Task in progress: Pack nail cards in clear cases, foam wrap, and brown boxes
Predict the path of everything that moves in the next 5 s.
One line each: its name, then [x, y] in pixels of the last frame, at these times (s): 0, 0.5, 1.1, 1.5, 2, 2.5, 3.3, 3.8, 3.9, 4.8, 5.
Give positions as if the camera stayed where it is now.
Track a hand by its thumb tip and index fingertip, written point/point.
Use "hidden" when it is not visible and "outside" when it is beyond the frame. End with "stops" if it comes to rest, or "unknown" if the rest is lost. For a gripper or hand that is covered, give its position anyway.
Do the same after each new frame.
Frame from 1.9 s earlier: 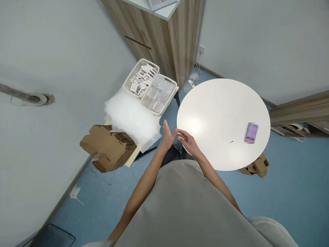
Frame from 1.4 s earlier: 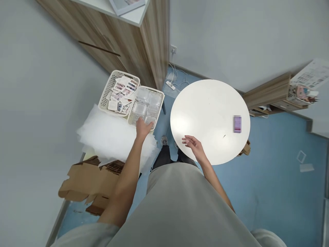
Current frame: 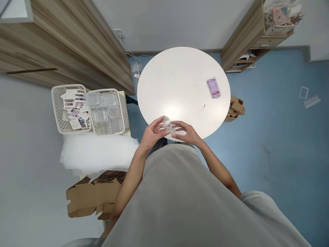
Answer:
clear plastic hinged case: [169, 126] [174, 130] [166, 132] [160, 126] [167, 120] [167, 121] [173, 117] [167, 118] [167, 119] [168, 111] [165, 111]
left hand: [170, 131]/[166, 115] [177, 134]/[176, 121] [166, 137]/[164, 123] [149, 137]/[153, 118] [154, 118]/[161, 119] [157, 121]/[158, 118] [175, 125]/[176, 116] [164, 120]/[160, 113] [163, 120]/[160, 113] [122, 129]/[121, 125] [98, 126]/[97, 124]
right hand: [171, 136]/[169, 123] [174, 138]/[175, 126] [165, 141]/[164, 126] [162, 124]/[159, 125] [160, 109]/[164, 106] [164, 112]/[168, 101] [165, 115]/[164, 116] [171, 112]/[169, 115] [171, 112]/[169, 115] [169, 109]/[170, 108] [158, 108]/[160, 108]

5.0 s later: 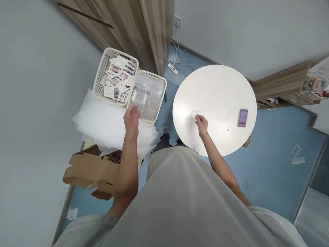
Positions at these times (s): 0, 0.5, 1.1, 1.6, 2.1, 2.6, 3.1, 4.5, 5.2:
clear plastic hinged case: [194, 119] [195, 118] [195, 118] [195, 118] [195, 118] [195, 118] [195, 118] [195, 118] [197, 131]
white card with dark red nails: hidden hidden hidden [157, 101] [194, 123] [214, 131] [218, 136] [194, 123] [196, 135]
left hand: [141, 109]/[137, 104] [128, 87]/[122, 85] [118, 87]/[118, 89] [151, 104]/[151, 101] [189, 121]/[184, 117] [215, 130]/[207, 123] [215, 130]/[208, 129] [190, 123]/[187, 118] [192, 131]/[191, 127]
right hand: [196, 116]/[196, 116] [149, 101]/[152, 103] [136, 101]/[139, 103] [164, 104]/[165, 104] [196, 126]/[195, 125] [206, 136]/[210, 129] [223, 135]/[209, 138] [197, 123]/[197, 121] [200, 134]/[199, 129]

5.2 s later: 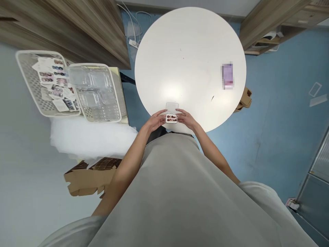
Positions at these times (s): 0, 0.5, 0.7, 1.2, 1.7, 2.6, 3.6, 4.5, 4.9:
clear plastic hinged case: [172, 114] [173, 114] [173, 113] [170, 113] [169, 115] [160, 102] [157, 86] stops
white card with dark red nails: [172, 119] [173, 115] [173, 114] [170, 113] [169, 114] [160, 102] [157, 86] stops
white foam wrap sheet: [91, 139] [91, 139] [91, 139] [91, 139] [91, 139] [91, 139] [89, 135] [114, 111] [171, 88]
left hand: [167, 115]/[167, 110] [169, 116]/[168, 106] [169, 115]/[167, 103] [168, 119]/[163, 107] [166, 121]/[162, 109] [154, 118]/[149, 112] [121, 133]/[115, 131] [154, 114]/[160, 105] [183, 114]/[189, 112]
right hand: [176, 116]/[175, 110] [178, 115]/[178, 108] [176, 118]/[176, 110] [174, 120]/[176, 109] [172, 123]/[174, 112] [162, 107]/[165, 107] [157, 104]/[159, 104] [145, 99]/[142, 97] [193, 98]/[192, 103]

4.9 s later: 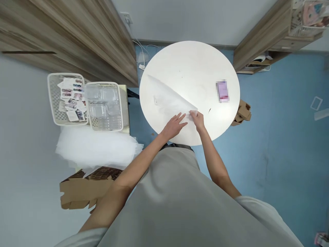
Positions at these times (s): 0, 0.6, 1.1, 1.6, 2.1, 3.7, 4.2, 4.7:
clear plastic hinged case: [158, 100] [158, 100] [160, 99] [169, 110] [179, 120] [175, 122] stops
white card with dark red nails: [158, 100] [158, 100] [161, 100] [170, 110] [180, 120] hidden hidden hidden
white foam wrap sheet: [171, 102] [187, 106] [186, 101] [185, 101] [185, 102] [179, 101] stops
left hand: [181, 124]/[187, 123] [176, 122]/[175, 115] [165, 102]/[161, 97] [171, 115]/[169, 108] [178, 125]/[182, 119] [172, 120]/[172, 121] [173, 117]/[172, 122] [173, 121]/[172, 123]
right hand: [190, 109]/[189, 114] [191, 114]/[193, 119] [193, 121]/[195, 124] [194, 125]/[196, 129] [195, 125]/[195, 127] [178, 125]/[175, 119] [178, 126]/[176, 119] [177, 131]/[175, 119]

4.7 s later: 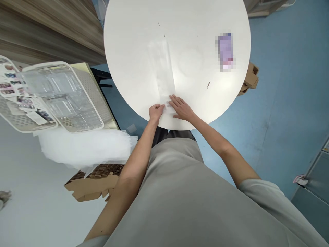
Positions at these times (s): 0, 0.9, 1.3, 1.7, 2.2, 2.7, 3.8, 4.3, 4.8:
white foam wrap sheet: [164, 77] [163, 77] [163, 79] [164, 77] [161, 76] [162, 77] [167, 86] stops
left hand: [164, 105]/[163, 107] [171, 107]/[173, 99] [165, 104]/[169, 101] [166, 102]/[167, 100] [161, 95]/[162, 102] [162, 93]/[162, 100] [167, 103]/[167, 99] [165, 90]/[164, 96] [167, 97]/[170, 89]
right hand: [171, 116]/[167, 102] [178, 110]/[168, 103] [176, 108]/[170, 101] [173, 100]/[173, 101] [170, 94]/[174, 96] [167, 100]/[164, 91] [169, 101]/[172, 100] [168, 89]/[175, 96] [170, 96]/[165, 90]

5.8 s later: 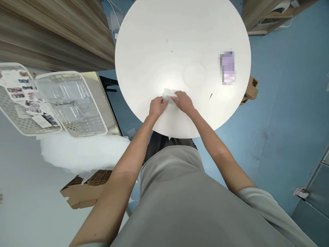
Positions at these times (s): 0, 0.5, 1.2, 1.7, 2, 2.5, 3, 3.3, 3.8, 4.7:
white foam wrap sheet: [170, 97] [170, 98] [145, 88] [134, 74] [135, 74] stops
left hand: [167, 99]/[167, 104] [169, 103]/[166, 103] [144, 92]/[139, 88] [137, 82]/[133, 78] [138, 82]/[133, 78] [139, 110]/[136, 109] [141, 159]/[139, 158] [132, 175]/[130, 172] [115, 193]/[113, 189] [120, 184]/[118, 179]
right hand: [172, 96]/[174, 95] [174, 95]/[173, 95] [148, 89]/[156, 89] [140, 77]/[143, 76] [142, 77]/[143, 76] [155, 109]/[155, 109] [157, 139]/[158, 139] [149, 157]/[150, 155] [128, 191]/[132, 183] [124, 192]/[128, 183]

